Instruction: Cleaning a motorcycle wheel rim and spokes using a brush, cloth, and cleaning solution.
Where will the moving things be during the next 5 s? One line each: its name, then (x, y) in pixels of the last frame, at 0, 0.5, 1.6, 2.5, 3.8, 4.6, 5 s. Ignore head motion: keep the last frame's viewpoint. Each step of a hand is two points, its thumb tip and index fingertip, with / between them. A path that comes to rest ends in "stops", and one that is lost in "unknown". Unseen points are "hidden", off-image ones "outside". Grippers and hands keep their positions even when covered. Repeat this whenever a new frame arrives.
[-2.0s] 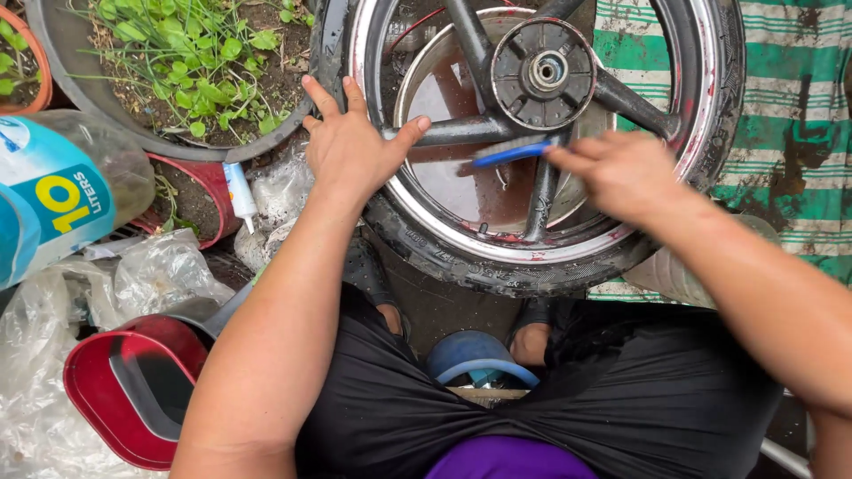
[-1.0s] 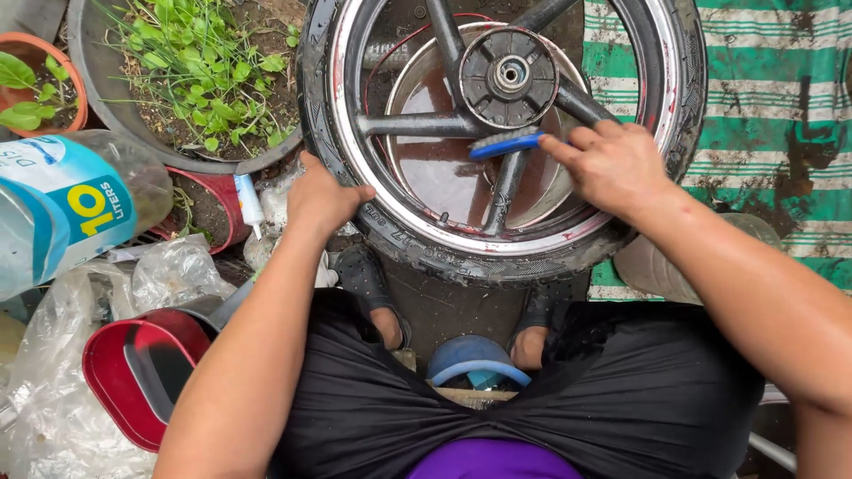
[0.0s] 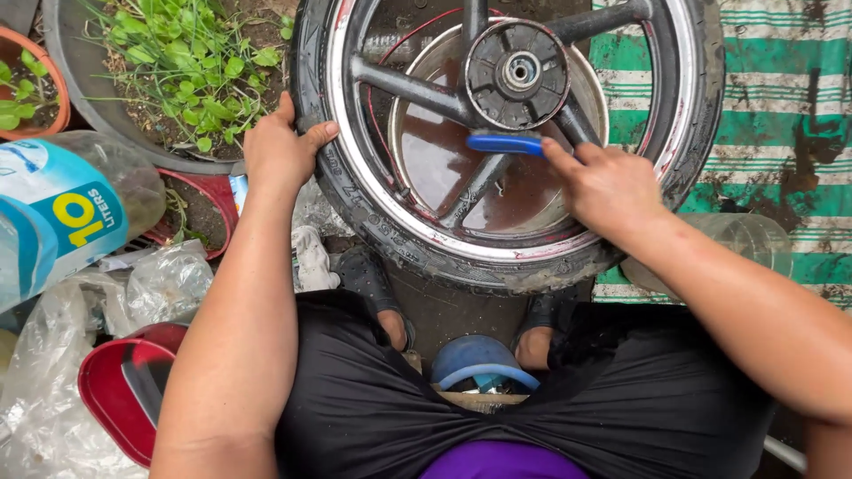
blue scrub brush: (535, 146) (505, 141) (508, 145) (529, 158) (477, 232) (480, 239) (388, 153)
left hand: (334, 121)/(282, 91) (358, 136)/(281, 86) (347, 133)/(279, 84) (428, 275)/(406, 139) (396, 249)/(345, 121) stops
right hand: (566, 175)/(543, 140) (546, 170)/(519, 136) (515, 159)/(536, 168) (554, 168)/(543, 152) (480, 240)/(503, 248) (483, 248)/(508, 251) (388, 167)/(414, 183)

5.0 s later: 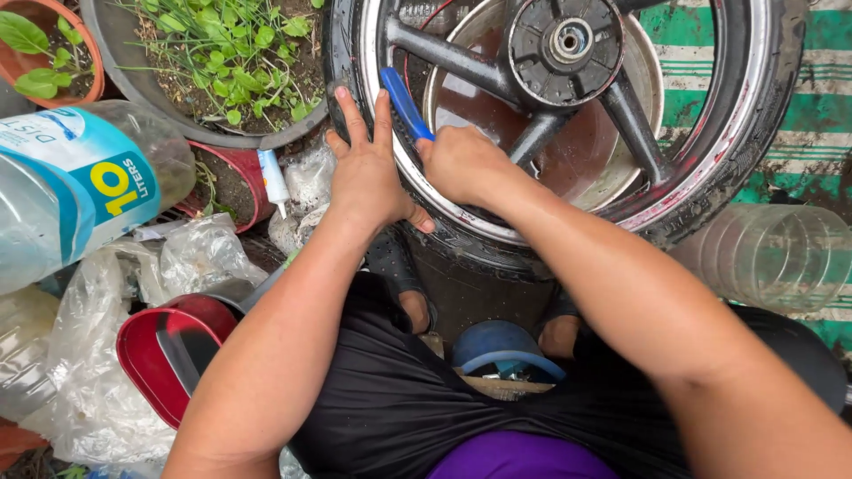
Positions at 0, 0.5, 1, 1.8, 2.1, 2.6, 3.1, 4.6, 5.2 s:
blue scrub brush: (419, 129) (419, 127) (416, 125) (508, 217) (407, 106) (397, 75) (397, 72) (398, 76) (402, 84)
left hand: (427, 227)/(375, 88) (428, 227)/(376, 88) (427, 227)/(377, 89) (428, 226)/(379, 88) (428, 226)/(379, 88) (432, 228)/(373, 91) (439, 225)/(353, 103) (435, 238)/(362, 114) (434, 234)/(360, 111)
right hand: (420, 143)/(445, 162) (419, 143)/(441, 164) (413, 139)/(436, 165) (502, 224)/(522, 234) (405, 116)/(426, 154) (400, 97)/(409, 144) (398, 81)/(406, 124) (393, 94)/(408, 140) (406, 113)/(421, 144)

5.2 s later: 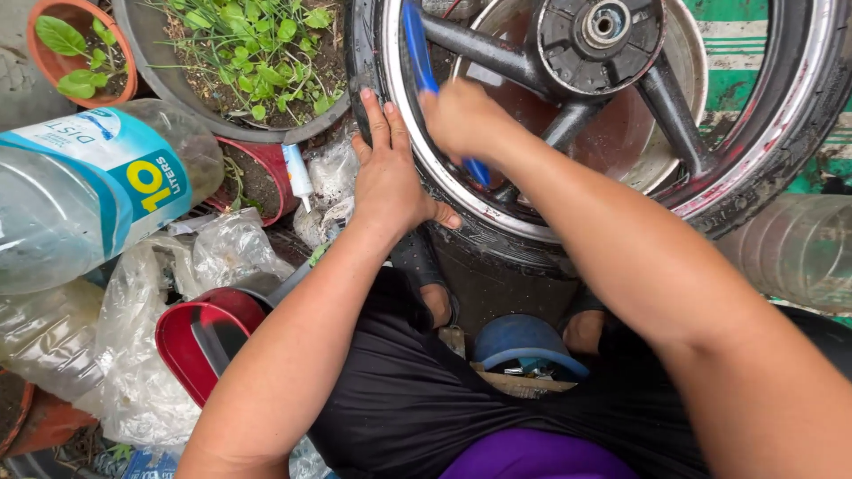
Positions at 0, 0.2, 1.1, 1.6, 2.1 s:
blue scrub brush: (427, 82) (498, 205) (478, 184) (493, 193) (521, 206)
right hand: (431, 111)/(446, 142) (489, 206)/(513, 225) (488, 195)/(511, 206) (504, 208)/(527, 213) (534, 216)/(556, 217)

